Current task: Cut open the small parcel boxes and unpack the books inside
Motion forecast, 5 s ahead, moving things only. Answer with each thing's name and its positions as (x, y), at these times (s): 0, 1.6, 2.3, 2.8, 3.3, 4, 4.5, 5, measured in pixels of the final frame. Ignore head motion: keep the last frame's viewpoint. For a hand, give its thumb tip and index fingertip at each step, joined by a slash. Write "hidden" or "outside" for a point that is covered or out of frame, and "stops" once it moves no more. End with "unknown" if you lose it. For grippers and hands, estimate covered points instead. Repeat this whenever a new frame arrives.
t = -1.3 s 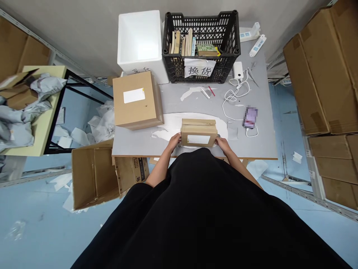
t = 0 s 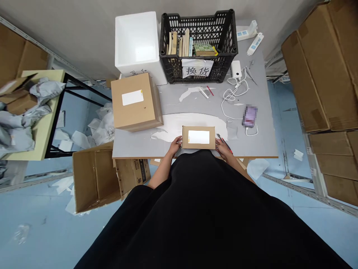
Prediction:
red and black utility knife: (225, 145) hidden (222, 141) (228, 133) (206, 136) (202, 134) (203, 134) (221, 135)
right hand: (212, 143)/(210, 138) (215, 136)/(215, 140) (224, 146)/(225, 143) (226, 139)/(227, 132) (200, 140)/(189, 134) (194, 138)/(184, 134) (195, 138)/(187, 135) (212, 138)/(203, 136)

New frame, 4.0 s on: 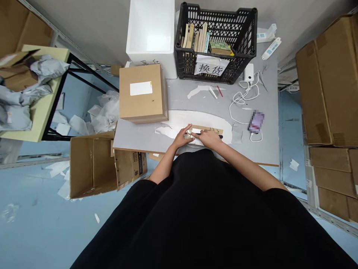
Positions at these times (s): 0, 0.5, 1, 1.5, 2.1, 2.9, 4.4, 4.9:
red and black utility knife: (209, 135) (210, 135) (228, 138) (238, 139) (243, 141) (246, 144) (236, 149) (236, 149)
left hand: (194, 139)/(192, 124) (193, 139)/(192, 124) (194, 139)/(191, 124) (194, 139)/(191, 124) (194, 139)/(192, 124) (194, 139)/(191, 125) (212, 149)/(216, 131) (213, 149)/(216, 132)
right hand: (201, 138)/(191, 133) (202, 138)/(193, 134) (219, 140)/(210, 136) (230, 141)/(219, 137) (236, 143)/(223, 138) (239, 145)/(225, 139) (230, 145)/(227, 136) (230, 146)/(227, 137)

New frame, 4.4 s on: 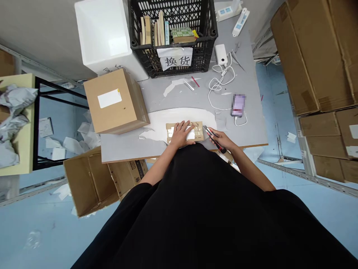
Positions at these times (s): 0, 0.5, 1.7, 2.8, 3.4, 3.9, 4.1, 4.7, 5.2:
red and black utility knife: (215, 140) (215, 139) (213, 140) hidden hidden hidden (206, 145) stops
left hand: (194, 144)/(194, 126) (195, 144)/(195, 126) (187, 135)/(184, 121) (163, 123)/(168, 124) (173, 141)/(172, 139) (170, 129)/(171, 127) (168, 115)/(171, 113) (163, 127)/(165, 126) (164, 138)/(164, 137)
right hand: (210, 136)/(207, 128) (210, 138)/(207, 129) (214, 137)/(214, 131) (195, 131)/(198, 123) (188, 117)/(187, 113) (197, 137)/(195, 126) (192, 150)/(193, 133) (201, 131)/(198, 123) (196, 124)/(193, 117)

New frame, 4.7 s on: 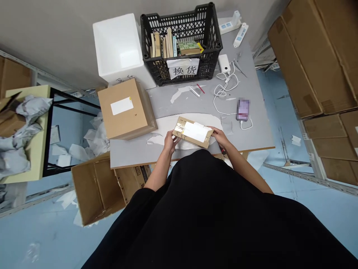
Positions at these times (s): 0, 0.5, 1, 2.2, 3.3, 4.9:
red and black utility knife: (222, 149) (222, 149) (218, 138) (217, 139) (218, 141) (214, 142)
left hand: (173, 132)/(175, 131) (173, 142)/(173, 141) (172, 138)/(169, 137) (199, 142)/(191, 125) (200, 142)/(191, 125) (174, 141)/(174, 135)
right hand: (209, 135)/(206, 127) (204, 128)/(200, 121) (218, 137)/(220, 135) (214, 137)/(212, 129) (215, 142)/(212, 135) (206, 138)/(204, 132)

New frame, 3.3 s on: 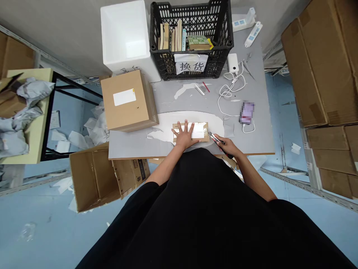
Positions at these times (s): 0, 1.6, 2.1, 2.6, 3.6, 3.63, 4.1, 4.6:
left hand: (200, 141)/(193, 123) (174, 138)/(174, 131) (176, 136)/(177, 136) (176, 136)/(179, 140) (176, 142)/(179, 135) (176, 142)/(179, 135) (177, 132)/(175, 136) (176, 132)/(178, 136)
right hand: (216, 143)/(213, 135) (207, 138)/(206, 131) (209, 136)/(207, 136) (207, 132)/(206, 137) (210, 144)/(206, 136) (210, 143)/(207, 136) (211, 130)/(210, 136) (208, 131)/(205, 134)

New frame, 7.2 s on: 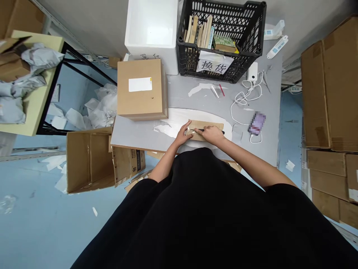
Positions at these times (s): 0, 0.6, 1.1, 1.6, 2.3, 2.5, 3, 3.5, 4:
red and black utility knife: (210, 131) (227, 133) (241, 136) (244, 143) (231, 148) (233, 145) (233, 145) (232, 145) (236, 153)
left hand: (192, 135)/(192, 121) (193, 135)/(192, 120) (192, 135)/(192, 120) (193, 135)/(192, 120) (215, 142)/(214, 128) (218, 145)/(219, 126) (218, 144)/(218, 124) unknown
right hand: (203, 133)/(196, 128) (222, 135)/(212, 131) (236, 137)/(224, 130) (247, 146)/(241, 139) (231, 142)/(230, 137) (232, 140)/(230, 133) (231, 139)/(228, 132) (229, 143)/(226, 136) (233, 151)/(229, 143)

